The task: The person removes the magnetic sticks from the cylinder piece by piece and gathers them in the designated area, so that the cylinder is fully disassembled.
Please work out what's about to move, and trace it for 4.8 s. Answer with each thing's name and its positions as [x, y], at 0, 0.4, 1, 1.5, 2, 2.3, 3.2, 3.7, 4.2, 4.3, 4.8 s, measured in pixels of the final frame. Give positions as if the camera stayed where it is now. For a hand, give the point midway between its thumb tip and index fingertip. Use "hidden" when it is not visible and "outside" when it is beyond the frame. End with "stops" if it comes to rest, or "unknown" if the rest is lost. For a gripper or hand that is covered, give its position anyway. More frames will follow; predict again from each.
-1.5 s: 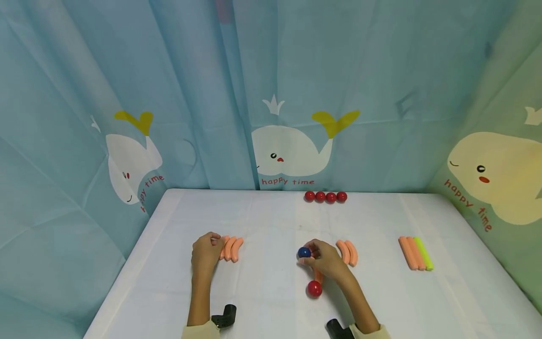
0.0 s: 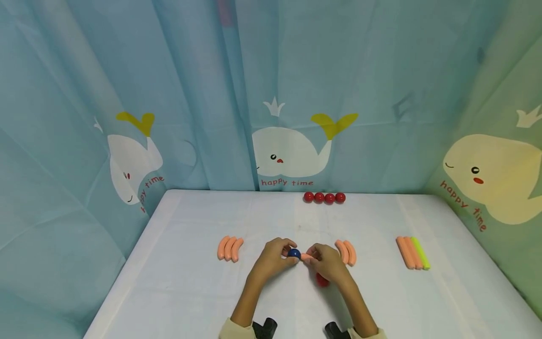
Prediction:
blue magnetic ball: [295, 254] [294, 254] [294, 254] [292, 253] [292, 253] [292, 251] [288, 216] [291, 201] [297, 195] stops
left hand: [307, 254] [308, 255] [307, 253] [305, 253] [304, 253] [304, 252] [299, 215] [302, 200] [308, 196] stops

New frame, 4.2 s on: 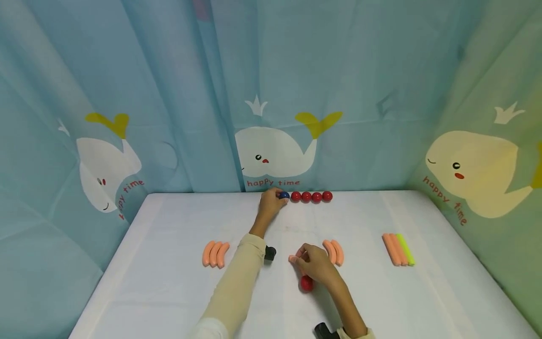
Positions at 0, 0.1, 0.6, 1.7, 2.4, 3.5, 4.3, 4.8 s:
red magnetic ball: [307, 282] [307, 282] [306, 282] [305, 283] [299, 285] [281, 267] stops
left hand: [295, 196] [296, 196] [296, 196] [287, 200] [293, 251] [293, 268] [295, 263] [294, 263]

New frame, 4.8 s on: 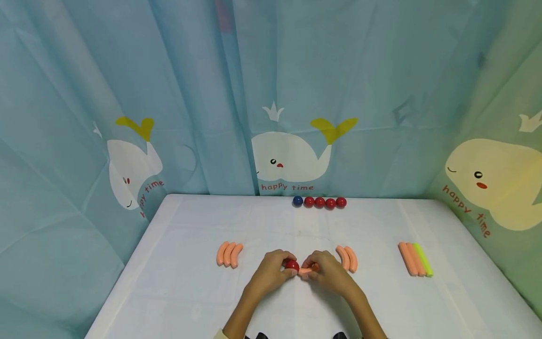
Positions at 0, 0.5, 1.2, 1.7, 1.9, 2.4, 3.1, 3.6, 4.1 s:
red magnetic ball: [291, 267] [292, 267] [281, 258] [281, 235] [281, 222] [286, 204] stops
left hand: [307, 266] [306, 265] [294, 258] [295, 236] [294, 224] [297, 205] [299, 201] [298, 200] unknown

